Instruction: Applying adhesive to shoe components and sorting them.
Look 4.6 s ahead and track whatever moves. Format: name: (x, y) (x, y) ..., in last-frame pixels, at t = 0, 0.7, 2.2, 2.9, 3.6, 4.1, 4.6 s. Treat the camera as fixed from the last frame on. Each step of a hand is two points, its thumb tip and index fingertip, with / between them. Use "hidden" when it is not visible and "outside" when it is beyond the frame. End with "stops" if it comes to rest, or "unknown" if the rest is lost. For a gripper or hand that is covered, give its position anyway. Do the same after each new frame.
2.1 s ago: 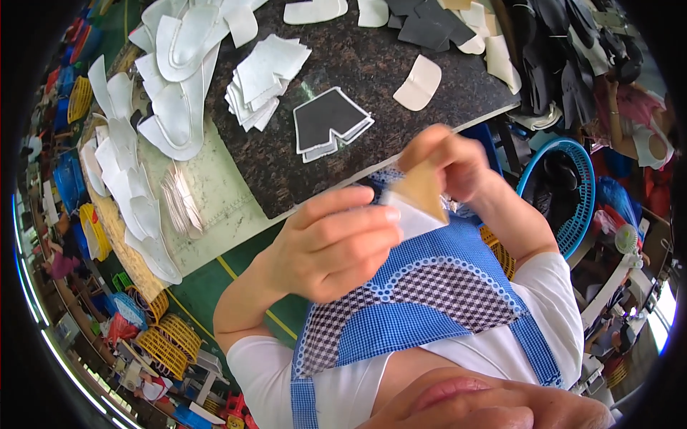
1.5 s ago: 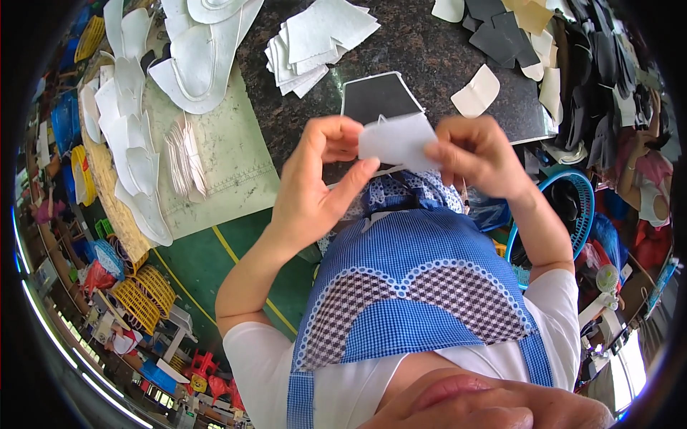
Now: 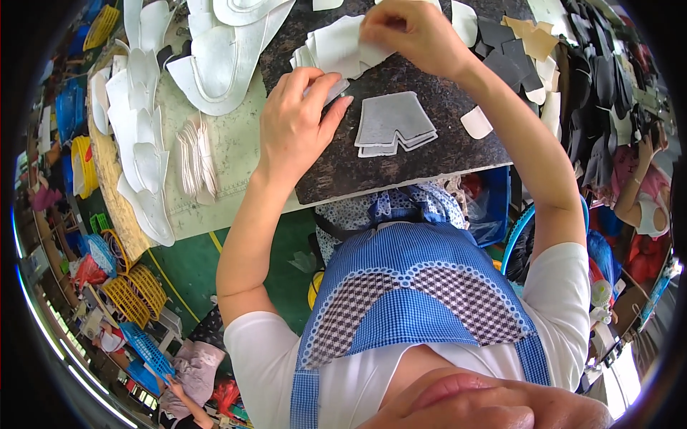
white notched fabric piece: (349, 45) (385, 115) (385, 115) hidden hidden hidden hidden
black notched piece: (513, 69) (513, 69) (394, 150) (385, 120) stops
white adhesive-backed notched patch: hidden hidden hidden hidden hidden (546, 39) (528, 90)
left hand: (346, 101)/(339, 80) (385, 160)/(388, 137) (367, 158)/(358, 169) (336, 136)/(319, 133) (406, 144)/(393, 154) (428, 147)/(412, 164) (476, 57)/(488, 83)
right hand: (376, 34)/(375, 22) (521, 65)/(535, 51) (425, 145)/(431, 161) (491, 115)/(510, 108) (572, 62)/(579, 59) (561, 50)/(563, 50) (546, 118)/(560, 120)

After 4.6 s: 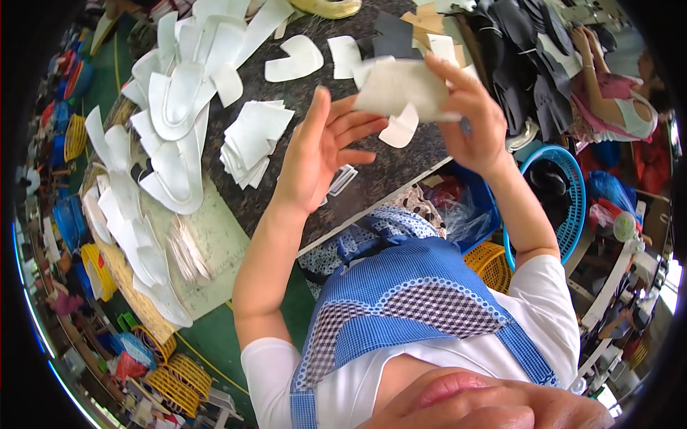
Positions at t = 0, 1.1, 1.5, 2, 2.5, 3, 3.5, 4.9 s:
white adhesive-backed notched patch: (406, 89) (366, 174) (386, 250) (387, 247) (418, 222) (350, 234) (311, 178) hidden
white notched fabric piece: (259, 129) (259, 129) (259, 129) (259, 129) (259, 129) (259, 129) (259, 129) (313, 173)
left hand: (336, 94)/(369, 105) (357, 170)/(346, 170) (390, 244)/(381, 182) (390, 249)/(394, 185) (385, 266)/(383, 267) (328, 240)/(318, 237) (302, 189)/(290, 185) (318, 210)/(312, 193)
right hand: (442, 103)/(449, 98) (370, 161)/(369, 165) (400, 235)/(405, 235) (405, 239)/(411, 239) (434, 166)/(428, 173) (376, 240)/(380, 230) (325, 172)/(355, 179) (356, 170)/(349, 161)

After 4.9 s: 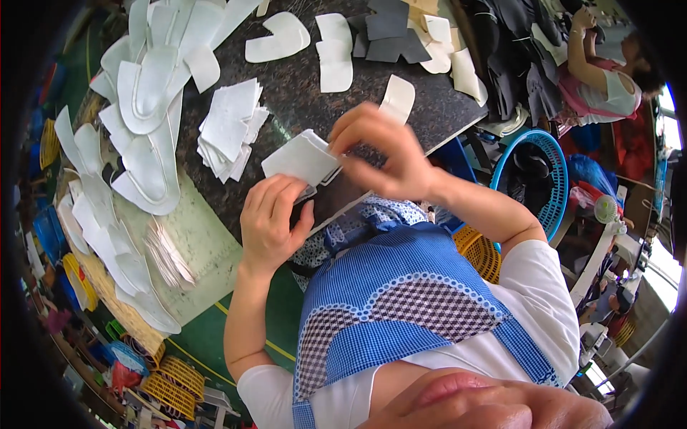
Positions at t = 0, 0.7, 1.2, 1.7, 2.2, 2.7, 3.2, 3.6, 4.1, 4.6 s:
black notched piece: (397, 47) (397, 47) (432, 20) (339, 233) (293, 170) (310, 163) stops
cream rounded strip: hidden hidden hidden hidden hidden hidden (448, 10) (456, 5) (381, 91) (294, 58)
cream rounded strip: hidden hidden hidden hidden hidden hidden (447, 29) (447, 29) (447, 29) (424, 24)
left hand: (307, 200)/(301, 182) (279, 187)/(276, 177) (330, 181)/(330, 165) (329, 234)/(335, 233) (287, 165)/(277, 182) (248, 208)/(242, 206) (291, 187)/(294, 186) (300, 171)/(307, 169) (370, 96)/(361, 78) (292, 80)/(294, 66)
right hand: (351, 156)/(344, 146) (377, 20)/outside (423, 17)/(431, 12) (367, 227)/(376, 221) (324, 157)/(342, 163) (451, 54)/(454, 56) (439, 24)/(452, 7) (460, 14)/(460, 15) (406, 91)/(402, 95) (417, 47)/(432, 28)

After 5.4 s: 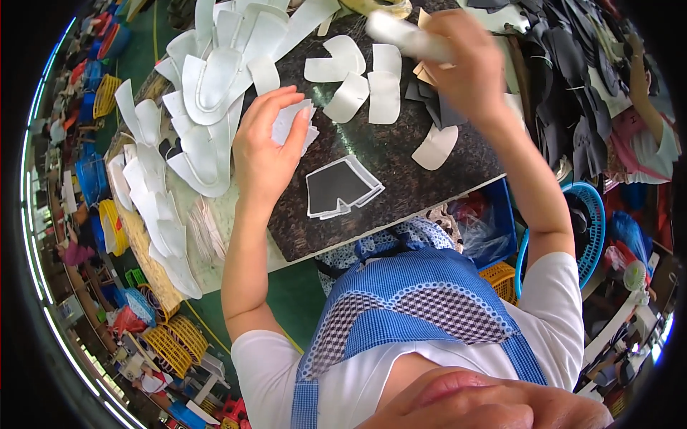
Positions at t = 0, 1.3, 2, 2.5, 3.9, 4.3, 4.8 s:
cream rounded strip: (408, 36) (358, 86) stops
white adhesive-backed notched patch: hidden hidden (458, 140) (409, 225) (380, 247) (396, 240) (396, 223)
tan backing paper: hidden hidden hidden hidden hidden (393, 224) (391, 200)
left hand: (300, 117)/(294, 105) (443, 156)/(441, 132) (460, 146)/(459, 119) (421, 207)/(417, 194) (389, 235)/(385, 213) (383, 233)/(387, 233) (389, 267)/(387, 269)
right hand: (420, 57)/(422, 38) (520, 73)/(515, 56) (475, 123)/(470, 102) (431, 207)/(432, 214) (394, 231)/(399, 245) (406, 221)/(406, 236) (414, 189)/(402, 197)

